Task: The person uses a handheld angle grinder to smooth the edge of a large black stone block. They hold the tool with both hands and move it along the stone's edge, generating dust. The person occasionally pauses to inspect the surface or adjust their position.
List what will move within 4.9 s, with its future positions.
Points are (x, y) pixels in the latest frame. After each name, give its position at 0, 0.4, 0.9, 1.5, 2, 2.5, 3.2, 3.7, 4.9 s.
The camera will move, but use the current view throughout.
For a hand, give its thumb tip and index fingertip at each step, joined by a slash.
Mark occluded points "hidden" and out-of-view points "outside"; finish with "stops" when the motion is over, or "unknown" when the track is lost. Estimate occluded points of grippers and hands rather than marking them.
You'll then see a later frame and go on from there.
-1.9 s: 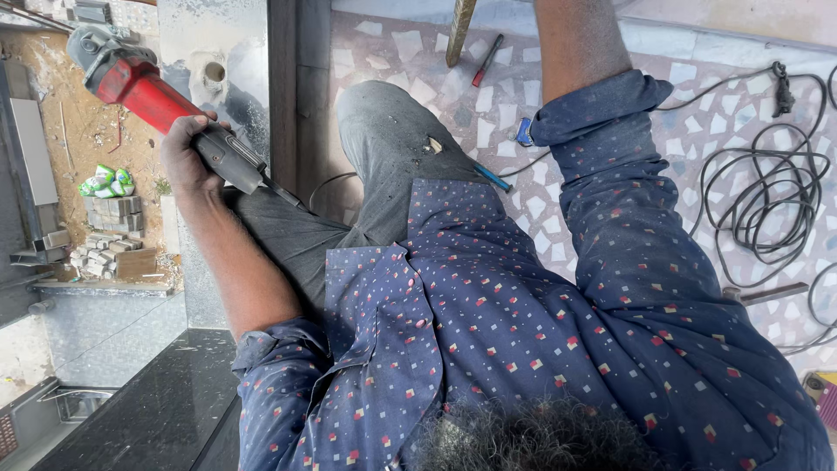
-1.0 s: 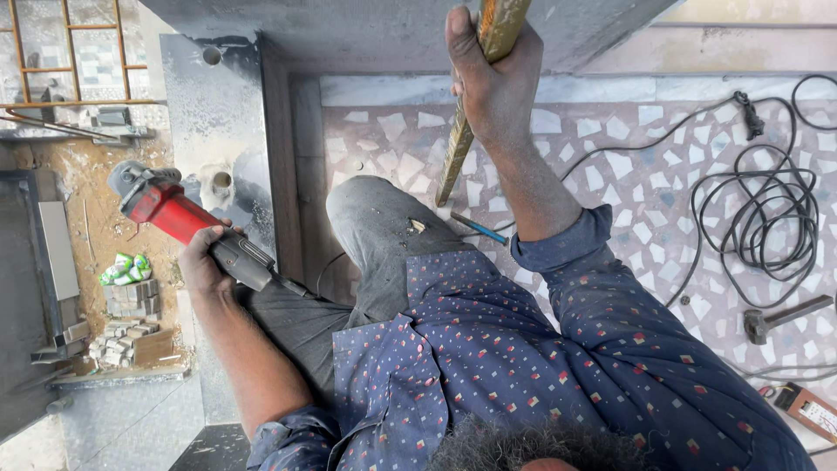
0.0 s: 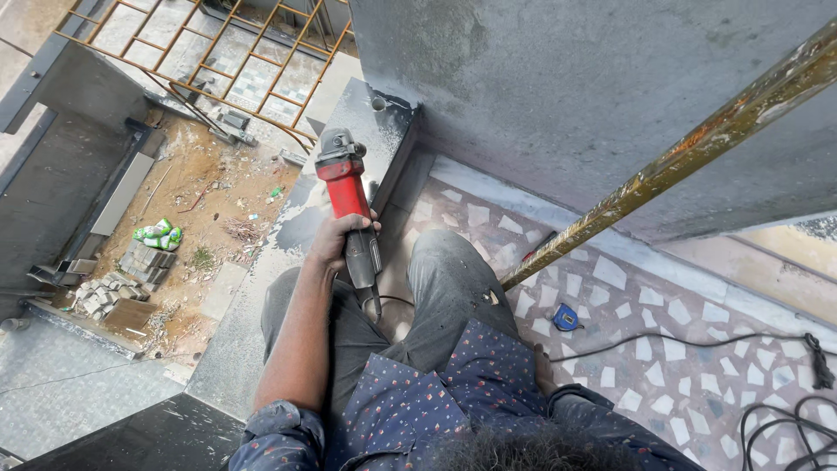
red angle grinder: (349, 207) (365, 202) (361, 207) (354, 209) (354, 217) (368, 216) (342, 211) (350, 216) (329, 210)
blue-handled chisel: (516, 286) (505, 239) (489, 171) (404, 161) (399, 179) (401, 186) (415, 158) (387, 186) (473, 146)
left hand: (364, 220)/(369, 210) (377, 218)/(383, 207) (368, 221)/(376, 209) (362, 225)/(367, 212) (365, 231)/(371, 211) (373, 236)/(378, 225) (354, 227)/(362, 218) (352, 226)/(361, 210) (321, 219)/(348, 194)
right hand: (523, 336)/(526, 330) (529, 355)/(532, 368) (475, 207)/(471, 192) (414, 186)/(424, 165) (409, 196)/(414, 174) (422, 196)/(429, 173) (401, 195)/(407, 170) (397, 198)/(398, 172) (467, 157)/(481, 140)

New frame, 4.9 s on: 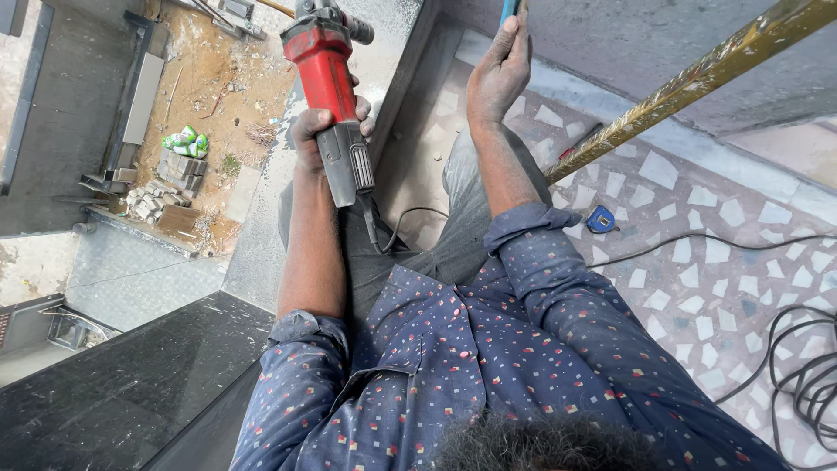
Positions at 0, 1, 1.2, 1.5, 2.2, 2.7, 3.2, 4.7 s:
red angle grinder: (332, 102) (355, 100) (353, 103) (350, 100) (354, 103) (351, 111) (259, 97) (313, 93)
blue-handled chisel: (510, 9) (496, 19) (402, 38) (395, 43) (457, 27) (392, 60) (481, 108) (448, 110)
left hand: (323, 114)/(353, 81) (354, 123)/(376, 94) (352, 119)/(376, 89) (350, 119)/(373, 84) (351, 128)/(378, 95) (352, 133)/(370, 97) (273, 95)/(274, 89) (332, 97)/(320, 80)
right hand: (501, 25)/(520, 0) (454, 46)/(463, 27) (410, 63)/(416, 37) (406, 62)/(409, 35) (453, 60)/(458, 40) (411, 73)/(415, 52) (482, 110)/(496, 106) (424, 53)/(435, 15)

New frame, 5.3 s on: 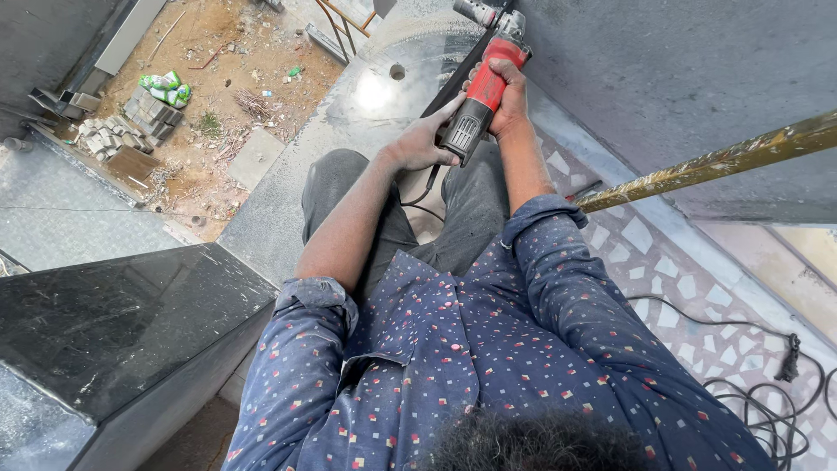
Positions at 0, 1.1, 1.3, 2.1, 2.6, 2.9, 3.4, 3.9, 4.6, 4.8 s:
red angle grinder: (489, 84) (430, 96) (435, 95) (438, 96) (427, 93) (431, 96) (426, 99) (430, 95) (427, 102) (436, 100)
left hand: (453, 167)/(458, 89) (415, 82)/(416, 74) (418, 79)/(416, 74) (424, 80)/(412, 79) (416, 77)/(414, 72) (418, 81)/(415, 75) (415, 87)/(416, 80) stops
right hand: (493, 63)/(483, 61) (412, 89)/(431, 82) (411, 96)/(428, 85) (412, 92)/(429, 83) (410, 84)/(426, 78) (411, 89)/(431, 84) stops

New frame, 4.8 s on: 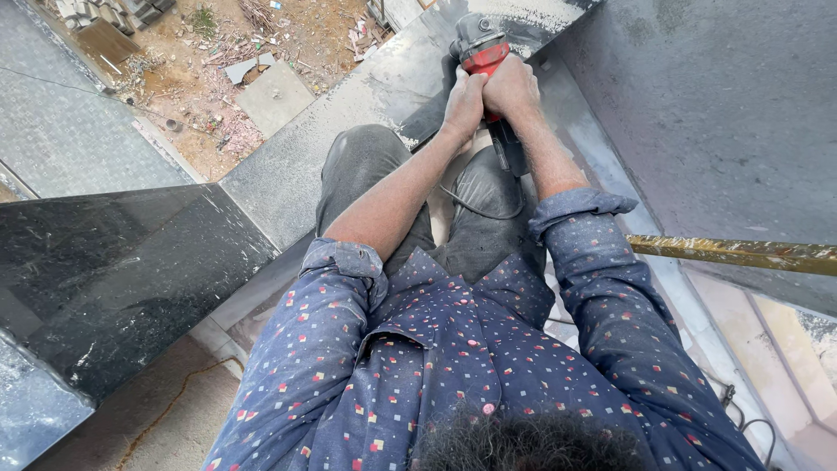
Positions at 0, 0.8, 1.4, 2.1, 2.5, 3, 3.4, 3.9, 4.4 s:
red angle grinder: (493, 89) (497, 88) (493, 88) (486, 84) (500, 86) (571, 106) (530, 111) (533, 118) (521, 142)
left hand: (479, 74)/(479, 65) (494, 62)/(468, 54) (483, 65)/(464, 59) (481, 65)/(473, 58) (498, 63)/(470, 46) (524, 144)/(538, 179) (504, 157)/(515, 180) (441, 158)/(430, 114) (311, 86)/(263, 76)
right hand: (469, 75)/(490, 71) (473, 79)/(492, 70) (473, 74)/(492, 76) (471, 70)/(491, 67) (483, 70)/(498, 66) (572, 76)/(579, 60) (526, 95)/(527, 82) (532, 97)/(529, 89) (519, 123)/(523, 111)

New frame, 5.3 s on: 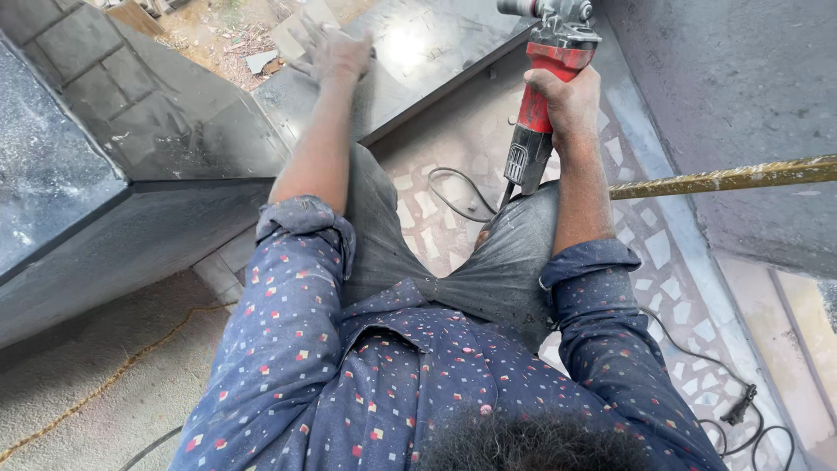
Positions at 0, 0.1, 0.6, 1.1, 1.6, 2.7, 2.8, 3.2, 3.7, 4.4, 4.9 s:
red angle grinder: (544, 92) (527, 87) (515, 75) (533, 92) (488, 94) (458, 71) (457, 72) (454, 71) (453, 70) (456, 68) (470, 65)
left hand: (370, 31)/(317, 12) (434, 73)/(398, 46) (494, 176)/(488, 136) (506, 188)/(487, 139) (508, 181)/(497, 151) (424, 60)/(446, 51) (424, 62)/(445, 51) (424, 63)/(444, 51) (422, 60)/(444, 50) (420, 60)/(443, 54) (433, 61)/(460, 45)
right hand: (532, 73)/(539, 57) (512, 72)/(519, 57) (521, 62)/(496, 41) (563, 73)/(510, 65) (461, 82)/(470, 73) (426, 63)/(450, 22) (425, 64)/(450, 22) (426, 67)/(447, 21) (420, 64)/(444, 14) (420, 67)/(444, 19) (438, 57)/(467, 5)

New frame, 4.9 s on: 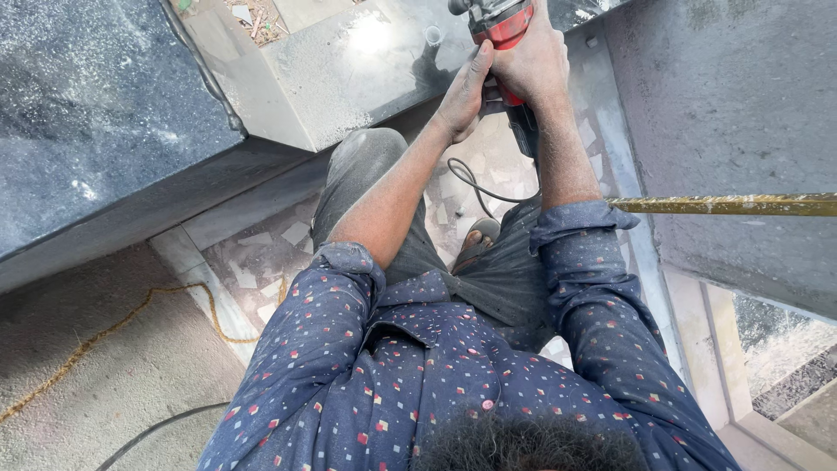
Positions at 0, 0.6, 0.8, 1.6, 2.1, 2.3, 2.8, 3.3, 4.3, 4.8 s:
red angle grinder: (511, 63) (490, 68) (487, 67) (489, 66) (487, 67) (489, 68) (478, 65) (484, 57) (477, 57) (488, 51)
left hand: (480, 52)/(498, 40) (467, 54)/(480, 46) (464, 55)/(476, 48) (460, 49)/(481, 61) (538, 78)/(509, 28) (549, 35)/(540, 13) (486, 24)/(499, 12) (493, 13)/(504, 9) (482, 28)/(492, 16) (492, 11)/(501, 9)
right hand: (482, 49)/(520, 1) (466, 56)/(492, 19) (461, 57)/(488, 23) (455, 56)/(489, 22) (458, 69)/(486, 26) (461, 70)/(485, 29) (457, 74)/(492, 29) (461, 68)/(490, 37) (462, 66)/(488, 28) (468, 62)/(494, 24)

